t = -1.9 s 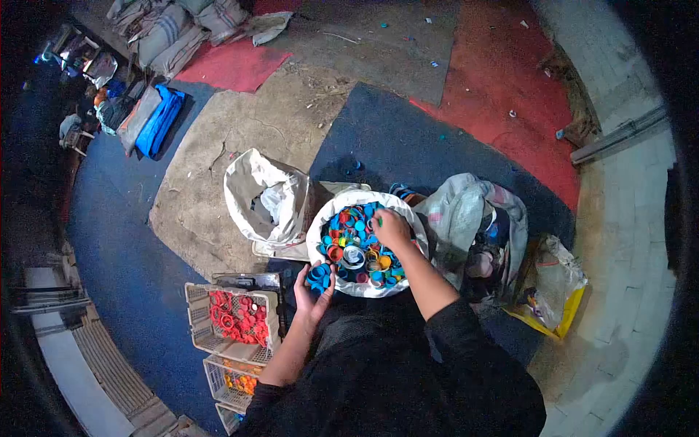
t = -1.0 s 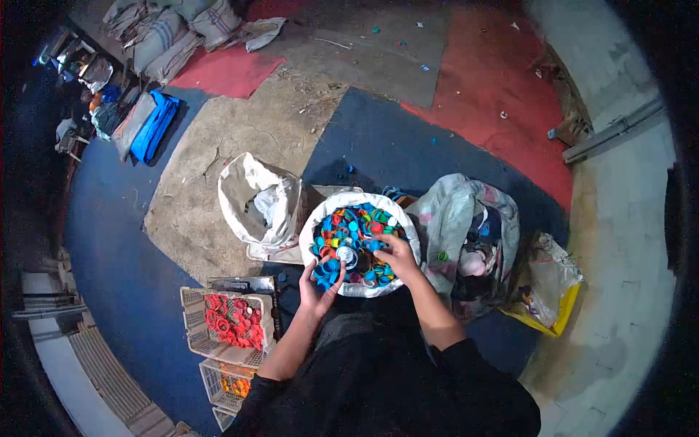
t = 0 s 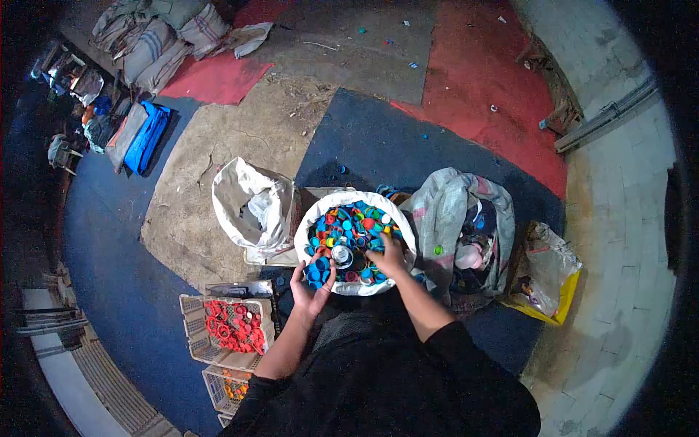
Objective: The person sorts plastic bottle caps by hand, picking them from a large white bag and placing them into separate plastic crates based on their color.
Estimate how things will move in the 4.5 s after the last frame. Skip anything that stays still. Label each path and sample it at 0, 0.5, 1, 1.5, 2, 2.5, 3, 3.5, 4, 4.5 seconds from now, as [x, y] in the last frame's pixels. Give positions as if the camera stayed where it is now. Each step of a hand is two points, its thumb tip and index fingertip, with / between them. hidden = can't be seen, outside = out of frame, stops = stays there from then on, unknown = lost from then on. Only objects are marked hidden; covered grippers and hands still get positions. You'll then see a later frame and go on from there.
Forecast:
handful of blue bottle caps: [317, 272] [314, 271] [309, 276] [315, 285] [306, 301] [306, 310] [311, 306] [309, 303] [320, 288] [312, 281]
left hand: [303, 262]/[318, 254] [301, 261]/[317, 252] [296, 265]/[310, 258] [302, 275]/[315, 268] [292, 292]/[305, 285] [291, 301]/[304, 294] [297, 297]/[310, 289] [294, 293]/[308, 286] [307, 277]/[322, 270] [298, 272]/[312, 266]
right hand: [368, 251]/[380, 233] [364, 223]/[367, 219] [350, 239]/[352, 216] [353, 247]/[357, 226] [342, 240]/[350, 224] [356, 249]/[360, 235] [362, 234]/[365, 224] [371, 243]/[376, 242] [368, 230]/[368, 218] [353, 231]/[360, 227]

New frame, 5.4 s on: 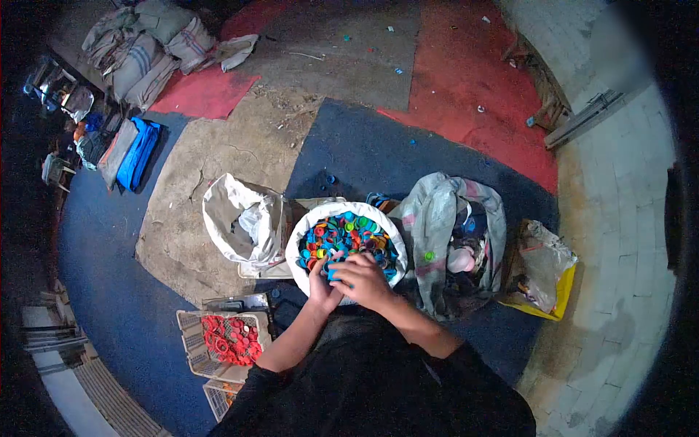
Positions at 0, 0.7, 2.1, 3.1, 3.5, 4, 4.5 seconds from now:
handful of blue bottle caps: [329, 272] [303, 283] [331, 267] [294, 353] [308, 425] outside outside
left hand: [323, 258]/[341, 254] [291, 273]/[305, 266] [326, 247]/[344, 245] [281, 351]/[285, 347] [297, 436]/[299, 431] outside outside
right hand: [336, 286]/[338, 275] [349, 260]/[355, 253] [337, 276]/[337, 263] [283, 340]/[278, 336] [299, 421]/[289, 420] outside outside

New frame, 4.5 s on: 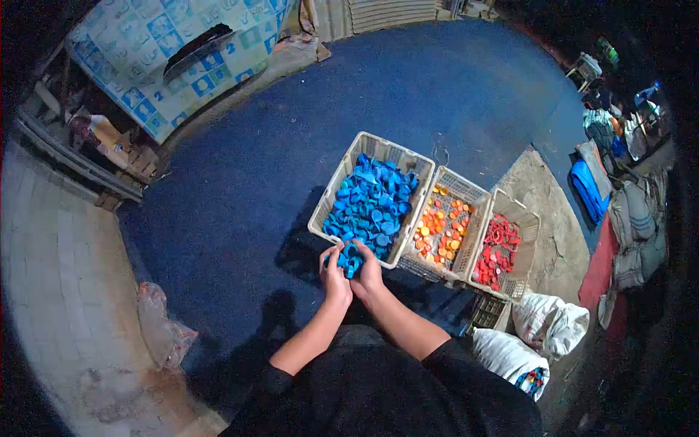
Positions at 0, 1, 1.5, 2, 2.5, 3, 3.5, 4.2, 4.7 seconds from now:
left hand: [338, 248]/[336, 246] [284, 293]/[280, 296] [347, 303]/[341, 307] [465, 348]/[461, 347] [526, 385]/[530, 385] [523, 377]/[527, 381] [521, 380]/[525, 382] [517, 382]/[522, 383] [531, 388]/[527, 386]
right hand: [359, 244]/[352, 241] [385, 386]/[385, 389] [380, 405]/[374, 400] [409, 432]/[409, 431] [516, 398]/[519, 397] [538, 396]/[538, 396] [520, 396]/[521, 394] [530, 388]/[531, 389] [538, 409]/[541, 405]

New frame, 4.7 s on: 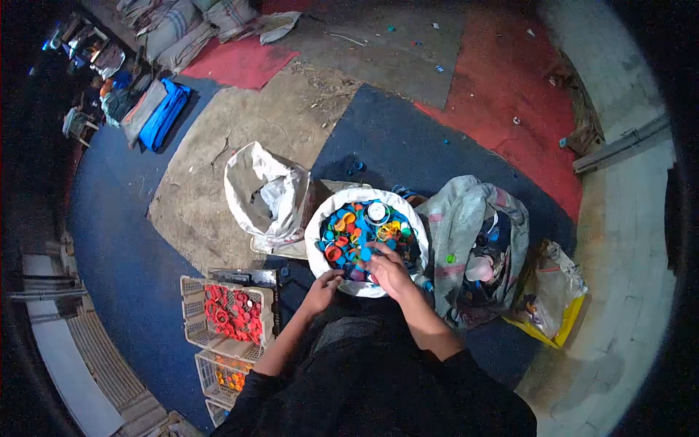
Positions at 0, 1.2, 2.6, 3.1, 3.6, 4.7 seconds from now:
handful of blue bottle caps: hidden hidden [346, 277] [318, 286] [321, 283] [331, 278]
left hand: [342, 279]/[344, 273] [313, 270]/[325, 271] [328, 254]/[356, 259] [308, 270]/[324, 276] [312, 267]/[328, 273] [322, 261]/[337, 268]
right hand: [373, 258]/[367, 247] [389, 248]/[391, 239] [371, 269]/[371, 263] [391, 280]/[400, 272] [410, 257]/[416, 246] [387, 270]/[392, 259]

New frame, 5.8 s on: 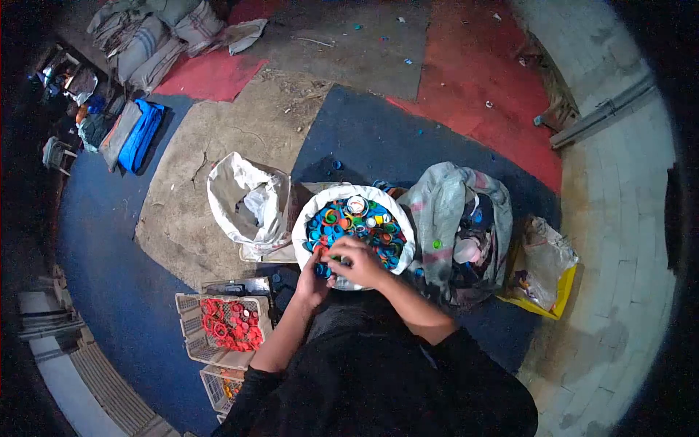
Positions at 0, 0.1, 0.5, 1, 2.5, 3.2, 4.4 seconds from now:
handful of blue bottle caps: [321, 269] [314, 270] [290, 271] [285, 273] [285, 285] [309, 270] [293, 276]
left hand: [314, 251]/[326, 257] [305, 253]/[317, 261] [282, 255]/[294, 262] [280, 254]/[291, 263] [279, 268]/[290, 276] [303, 253]/[318, 259] [287, 260]/[298, 264]
right hand: [332, 265]/[331, 257] [332, 239]/[334, 226] [340, 249]/[337, 244] [324, 212]/[321, 206] [322, 231]/[322, 222] [346, 257]/[351, 253] [353, 246]/[359, 239]

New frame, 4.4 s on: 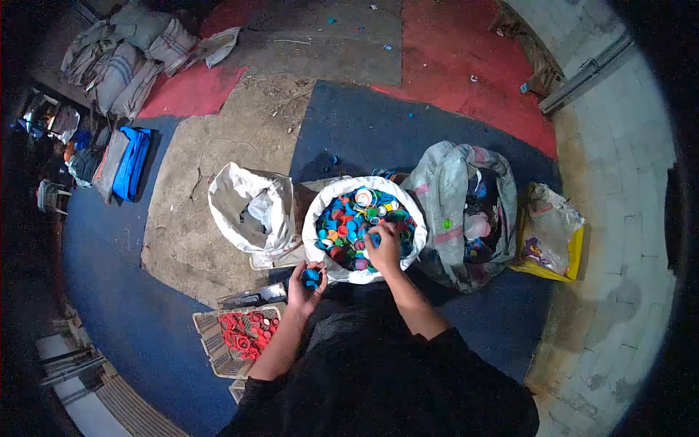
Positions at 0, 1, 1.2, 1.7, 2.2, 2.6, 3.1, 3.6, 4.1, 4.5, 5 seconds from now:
handful of blue bottle caps: [311, 277] [318, 273] [317, 273] [321, 275] [350, 263] [347, 258] [337, 260] [319, 266] [314, 274] [315, 273] [336, 263]
left hand: [302, 262]/[315, 264] [309, 255]/[322, 258] [310, 256]/[324, 259] [313, 257]/[328, 260] [353, 242]/[368, 245] [343, 238]/[361, 241] [336, 243]/[352, 247] [308, 252]/[321, 250] [307, 259]/[316, 263] [308, 259]/[317, 263] [325, 249]/[340, 250]
right hand: [367, 238]/[372, 230] [374, 246]/[375, 235] [379, 247]/[381, 233] [382, 246]/[383, 235] [374, 245]/[376, 238] [382, 233]/[380, 226] [346, 270]/[342, 260] [360, 242]/[378, 226] [409, 242]/[409, 234] [400, 250]/[401, 247] [394, 241]/[387, 242]

